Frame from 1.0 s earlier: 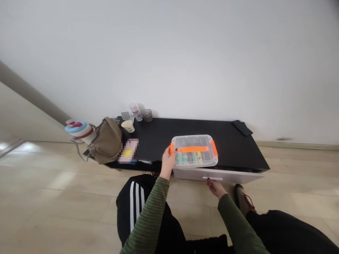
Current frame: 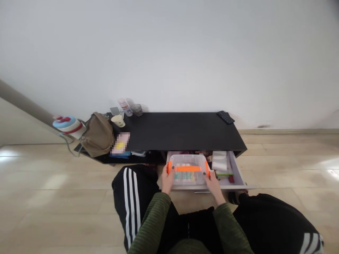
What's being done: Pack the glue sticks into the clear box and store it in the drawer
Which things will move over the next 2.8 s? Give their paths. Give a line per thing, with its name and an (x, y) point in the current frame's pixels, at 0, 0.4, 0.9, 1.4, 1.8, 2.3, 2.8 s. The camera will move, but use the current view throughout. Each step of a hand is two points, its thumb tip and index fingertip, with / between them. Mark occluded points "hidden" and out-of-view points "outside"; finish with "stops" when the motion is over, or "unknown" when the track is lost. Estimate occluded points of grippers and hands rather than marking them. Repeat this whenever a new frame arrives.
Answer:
pale cabinet drawer: (206, 186) (206, 186) (206, 186) (203, 181) (204, 168) (201, 156) (198, 151)
left hand: (173, 167)/(170, 162) (175, 172)/(175, 166) (184, 182)/(185, 187) (186, 183)/(189, 185) (184, 184)/(189, 178) (182, 189)/(186, 183) (165, 166)/(173, 150)
right hand: (204, 172)/(204, 172) (200, 174)/(201, 175) (196, 178)/(195, 179) (189, 180)/(190, 192) (190, 166)/(190, 175) (191, 160)/(190, 155) (221, 161)/(214, 139)

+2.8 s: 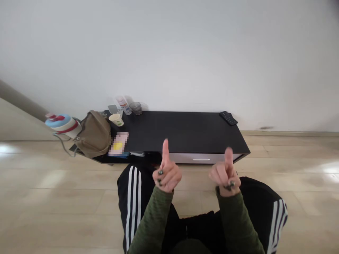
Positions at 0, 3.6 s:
pale cabinet drawer: (202, 158) (200, 165)
left hand: (167, 174)/(175, 155) (170, 153)/(172, 157)
right hand: (228, 171)/(220, 145) (209, 135)/(210, 137)

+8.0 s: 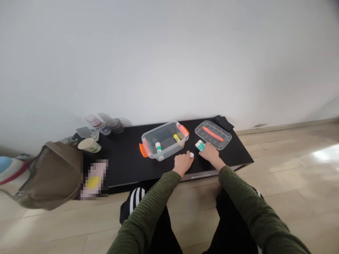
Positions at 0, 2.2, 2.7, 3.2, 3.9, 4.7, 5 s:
green glue stick: (158, 147) (153, 145) (190, 161) (196, 152) (198, 150) (191, 149) (189, 144)
yellow glue stick: (177, 138) (153, 141) (186, 152) (194, 146) (202, 139) stops
left hand: (193, 157)/(188, 155) (179, 156)/(181, 149) (184, 150)/(184, 152) (183, 145)/(184, 148) (191, 153)/(186, 148) (187, 159)/(186, 145) (184, 160)/(185, 147)
right hand: (200, 152)/(205, 146) (154, 149)/(158, 142) (186, 164)/(187, 154) (199, 153)/(201, 146) (197, 144)/(204, 141) (192, 160)/(195, 161) (193, 159)/(193, 154)

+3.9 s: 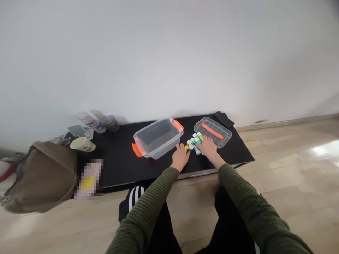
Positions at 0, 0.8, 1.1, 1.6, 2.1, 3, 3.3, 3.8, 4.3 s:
green glue stick: (197, 149) (189, 148) (187, 143) stops
left hand: (189, 152)/(184, 147) (185, 158)/(184, 144) (182, 159)/(183, 146) (176, 158)/(177, 146) (191, 185)/(186, 191) (177, 144)/(179, 152) (180, 152)/(182, 146) (180, 155)/(180, 151) (177, 141)/(178, 143)
right hand: (196, 143)/(203, 139) (191, 159)/(193, 160) (192, 158)/(191, 152) (196, 160)/(195, 154) (197, 189)/(194, 187) (194, 142)/(195, 149) (196, 145)/(196, 142) (195, 147)/(197, 146) (193, 151)/(192, 148)

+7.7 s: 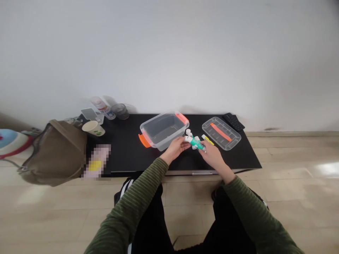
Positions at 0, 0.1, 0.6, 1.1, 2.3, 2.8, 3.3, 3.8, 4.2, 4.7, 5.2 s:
green glue stick: (197, 144) (197, 144) (199, 146) (197, 152) (205, 138) (206, 142) stops
yellow glue stick: (208, 140) (208, 140) (208, 140) (208, 140) hidden (205, 137) (200, 135) (195, 140) (198, 141) (201, 143) (214, 141)
yellow glue cap: hidden hidden hidden hidden (187, 146) (184, 144) (187, 138) (187, 136) (192, 139) (196, 138) (210, 139)
white glue cap: (188, 139) (188, 140) (191, 142) (191, 145) hidden (201, 138) stops
left hand: (186, 137)/(187, 139) (187, 137)/(187, 139) (190, 140)/(190, 141) (192, 140)/(193, 142) (184, 149)/(187, 146) (184, 146)/(186, 142) (189, 137)/(188, 138) (189, 135)/(189, 137) (192, 138)/(192, 137) (194, 136)/(195, 135) (187, 139)/(191, 130)
right hand: (200, 149)/(199, 145) (201, 149)/(199, 144) (201, 151)/(198, 145) (196, 154)/(195, 156) (199, 143)/(199, 141) (209, 139)/(208, 139) (203, 140)/(203, 137) (198, 144)/(196, 139) (200, 145)/(196, 140) (200, 144)/(198, 144) (213, 144)/(215, 144)

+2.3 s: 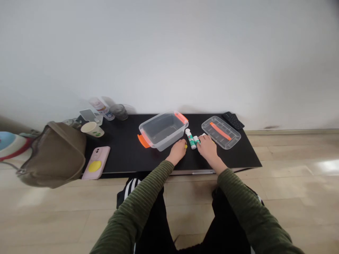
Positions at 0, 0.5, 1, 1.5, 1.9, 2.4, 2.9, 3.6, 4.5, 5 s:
green glue stick: (192, 141) (192, 141) (192, 141) (192, 141) (192, 141) (192, 141) (192, 141) (192, 143) (199, 141) (200, 141)
yellow glue stick: hidden (204, 136) (199, 134) (194, 140) (196, 141) (200, 142) (213, 140) (216, 142) stops
yellow glue cap: (186, 146) (183, 143) (187, 138) (186, 135) (191, 138) (195, 138) (209, 138) stops
left hand: (184, 148)/(186, 145) (183, 145)/(185, 142) (188, 136)/(187, 138) (188, 135)/(188, 136) (191, 138)/(191, 137) (193, 136)/(194, 135) (186, 138)/(190, 130) (184, 143)/(185, 140) (188, 134)/(188, 135) (191, 136)/(191, 133)
right hand: (198, 143)/(198, 140) (209, 138)/(208, 138) (202, 139)/(202, 136) (198, 144)/(195, 139) (199, 144)/(195, 139) (200, 144)/(198, 143) (212, 143)/(214, 143) (190, 148)/(192, 146) (197, 147)/(197, 142) (198, 146)/(198, 140)

